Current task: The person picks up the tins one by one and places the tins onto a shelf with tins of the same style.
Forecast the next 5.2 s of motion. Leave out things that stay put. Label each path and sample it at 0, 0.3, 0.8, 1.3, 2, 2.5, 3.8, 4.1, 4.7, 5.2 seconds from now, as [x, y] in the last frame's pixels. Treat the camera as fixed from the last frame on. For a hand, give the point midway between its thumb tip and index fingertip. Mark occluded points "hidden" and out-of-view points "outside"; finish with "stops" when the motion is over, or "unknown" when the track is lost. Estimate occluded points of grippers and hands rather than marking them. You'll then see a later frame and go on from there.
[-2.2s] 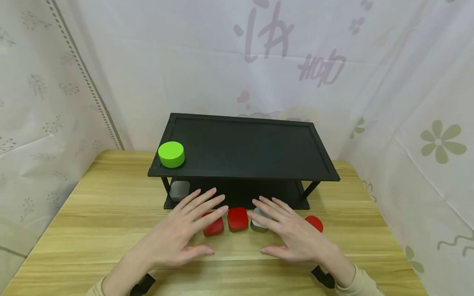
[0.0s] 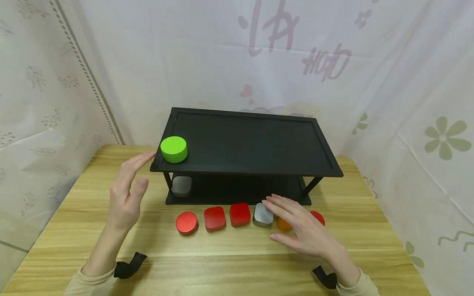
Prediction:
left hand: [141, 165] [143, 159] [147, 157] [151, 159] stops
right hand: [261, 222] [266, 221] [285, 216] [297, 214] [305, 212] [307, 212] [306, 219] [306, 220] [307, 222] [309, 219]

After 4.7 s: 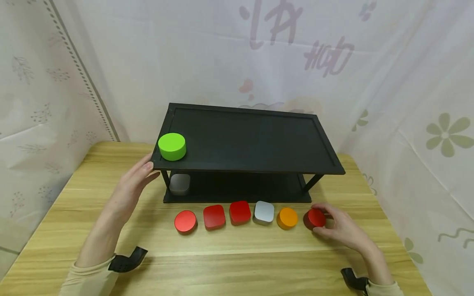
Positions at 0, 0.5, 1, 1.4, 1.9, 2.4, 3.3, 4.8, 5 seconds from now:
dark red round tin: [315, 218] [318, 215] [316, 212] [316, 211] [316, 210] [315, 207] [308, 192] [268, 162] [263, 160]
right hand: [307, 220] [310, 217] [309, 213] [308, 214] [308, 211] [307, 208] [300, 194] [260, 164] [255, 161]

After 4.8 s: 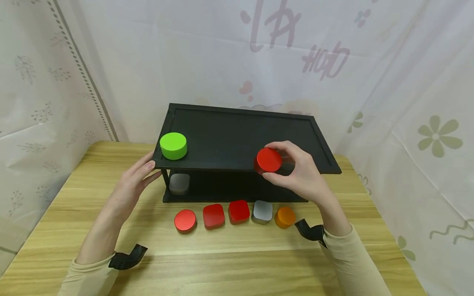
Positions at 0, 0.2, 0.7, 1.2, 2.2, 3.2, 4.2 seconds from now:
dark red round tin: [268, 161] [264, 159] [251, 154] [240, 149] [225, 148] stops
right hand: [260, 163] [255, 160] [241, 154] [230, 149] [216, 147] stops

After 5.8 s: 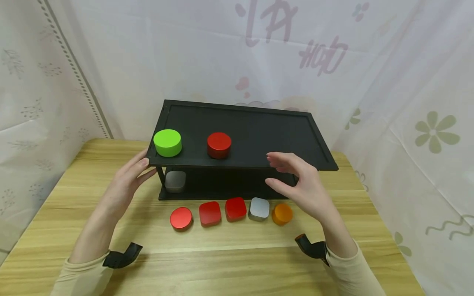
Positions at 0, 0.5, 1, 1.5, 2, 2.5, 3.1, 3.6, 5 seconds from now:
orange round tin: [282, 214] [282, 214] [282, 214] [282, 214] [282, 214] [282, 214] [284, 215] [285, 215] [291, 202]
right hand: [262, 170] [273, 185] [282, 192] [279, 198] [277, 207] [276, 214] [276, 218] [277, 218] [282, 205]

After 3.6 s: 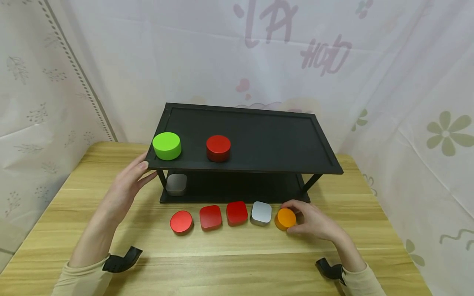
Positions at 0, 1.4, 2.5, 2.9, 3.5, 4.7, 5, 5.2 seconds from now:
orange round tin: [286, 219] [291, 206] [300, 190] [300, 182] [294, 164] [272, 149] stops
right hand: [279, 222] [284, 209] [293, 191] [293, 182] [287, 164] [264, 149] stops

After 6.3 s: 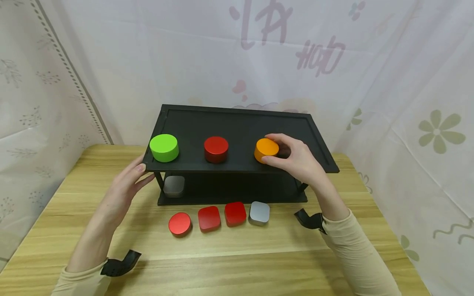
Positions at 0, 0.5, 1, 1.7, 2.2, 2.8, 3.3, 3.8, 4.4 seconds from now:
right hand: [258, 149] [260, 148] [264, 150] [259, 149] [231, 170] [209, 184] [195, 190] [183, 195] [174, 199]

